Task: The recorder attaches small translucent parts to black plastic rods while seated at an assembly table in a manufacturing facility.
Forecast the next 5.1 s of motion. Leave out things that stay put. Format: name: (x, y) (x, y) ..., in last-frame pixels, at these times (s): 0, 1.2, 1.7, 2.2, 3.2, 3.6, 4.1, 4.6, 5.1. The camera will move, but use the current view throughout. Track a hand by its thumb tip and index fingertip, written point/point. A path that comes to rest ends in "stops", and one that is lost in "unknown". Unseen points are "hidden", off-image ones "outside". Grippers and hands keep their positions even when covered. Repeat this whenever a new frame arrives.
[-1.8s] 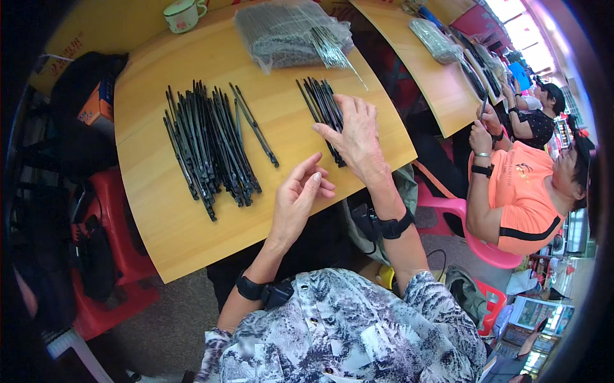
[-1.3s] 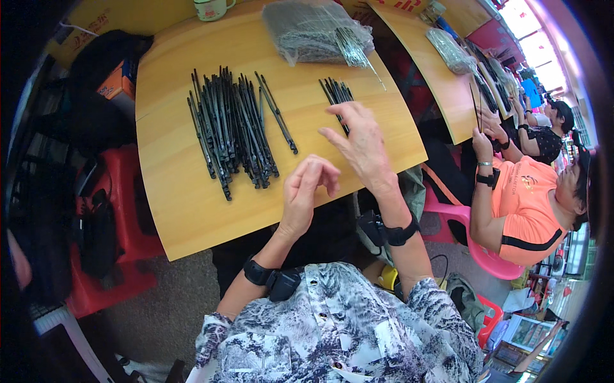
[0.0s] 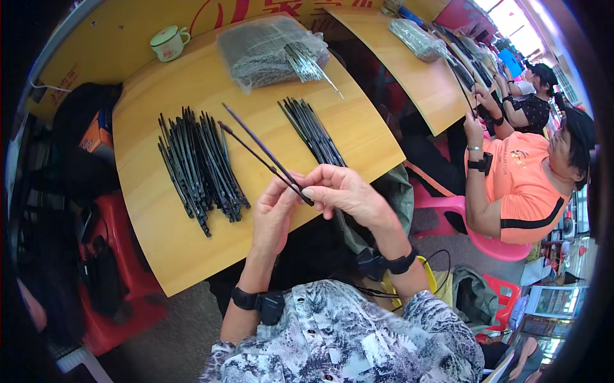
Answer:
black hinged plastic rod: (272, 165) (277, 148) (292, 155) (291, 152) (312, 200) (322, 216) (324, 229) (326, 237) (329, 245)
thin metal wire: hidden (314, 69) (323, 63) (332, 76) (383, 132) (365, 179) (366, 198) (364, 208) (367, 216)
left hand: (292, 186)/(300, 179) (296, 185)/(304, 177) (299, 186)/(305, 175) (300, 189)/(302, 169) (306, 198)/(308, 179) (315, 219)/(316, 191) (318, 235)/(320, 206) unknown
right hand: (311, 181)/(306, 185) (329, 73)/(333, 81) (345, 74)/(350, 76) (361, 92)/(366, 94) (378, 158)/(376, 158) (359, 186)/(356, 184) (365, 199)/(361, 198) (368, 209)/(364, 208) (372, 215)/(370, 215)

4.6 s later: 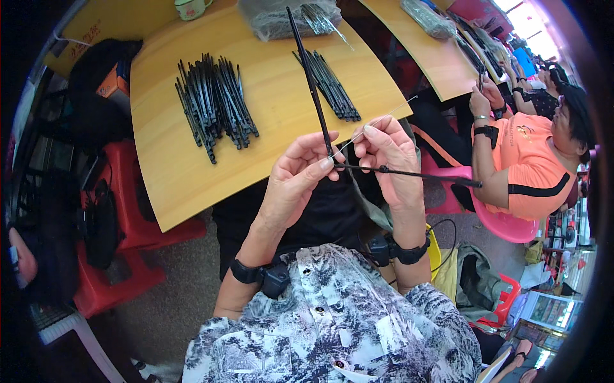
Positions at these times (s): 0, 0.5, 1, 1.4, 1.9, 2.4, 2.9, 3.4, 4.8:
black hinged plastic rod: (334, 163) (337, 171) (334, 177) (335, 137) (318, 119) (312, 119) (313, 122) (313, 125) (319, 130)
thin metal wire: (371, 127) (375, 133) (380, 138) (386, 100) (353, 83) (343, 83) (344, 86) (347, 87) (351, 103)
right hand: (375, 127)/(372, 128) (380, 132)/(377, 133) (389, 137)/(386, 136) (390, 102)/(384, 102) (355, 85)/(350, 89) (344, 85)/(340, 88) (347, 87)/(341, 90) (347, 89)/(343, 92) (356, 101)/(348, 100)

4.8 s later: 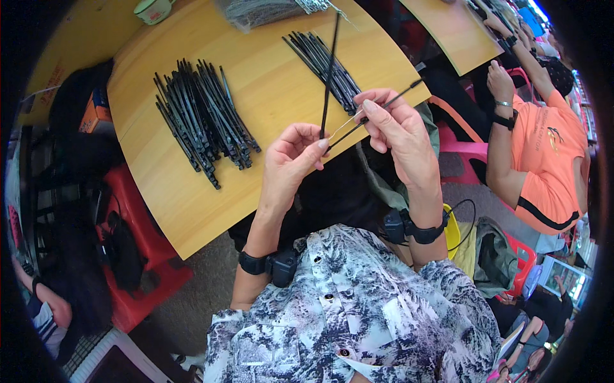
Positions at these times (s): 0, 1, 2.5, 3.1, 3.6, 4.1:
black hinged plastic rod: (329, 142) (343, 109) (333, 88) (313, 83) hidden hidden
thin metal wire: (365, 107) (367, 97) (342, 83) hidden hidden hidden
left hand: (321, 139)/(322, 132) (332, 130)/(326, 129) (336, 121)/(337, 117) (334, 97)/(314, 80) (335, 111)/(323, 91) (305, 121)/(298, 101)
right hand: (372, 106)/(360, 101) (363, 103)/(355, 100) (336, 105)/(340, 91) (354, 74)/(359, 62) (338, 84)/(342, 69) (317, 87)/(321, 71)

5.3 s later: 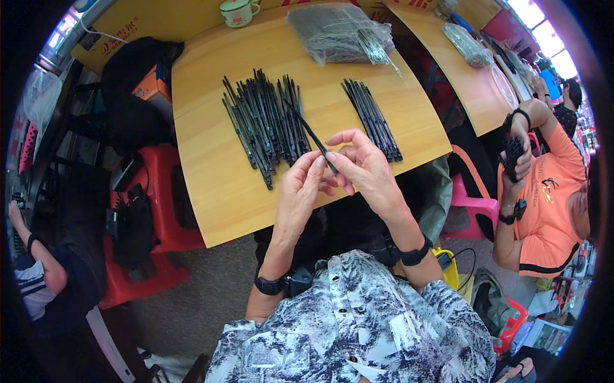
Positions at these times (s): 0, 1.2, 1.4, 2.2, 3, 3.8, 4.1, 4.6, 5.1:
black hinged plastic rod: (313, 137) (357, 127) (358, 124) (362, 121) (353, 116) (362, 124) (379, 159) (385, 163) (384, 168)
thin metal wire: hidden hidden hidden (394, 62) (401, 68) (446, 83) (436, 111) (426, 129) (412, 139)
left hand: (324, 159)/(334, 158) (362, 145)/(372, 145) (361, 145)/(370, 144) (366, 148)/(376, 143) (360, 146)/(367, 139) (365, 148)/(369, 138) (376, 157)/(377, 144) (383, 163)/(382, 142) (382, 169)/(382, 147)
right hand: (334, 153)/(333, 146) (413, 111)/(416, 113) (409, 81)/(418, 76) (413, 82)/(414, 85) (415, 86)/(415, 89) (437, 106)/(430, 108) (429, 119)/(427, 119) (417, 139)/(413, 139) (411, 143)/(406, 146)

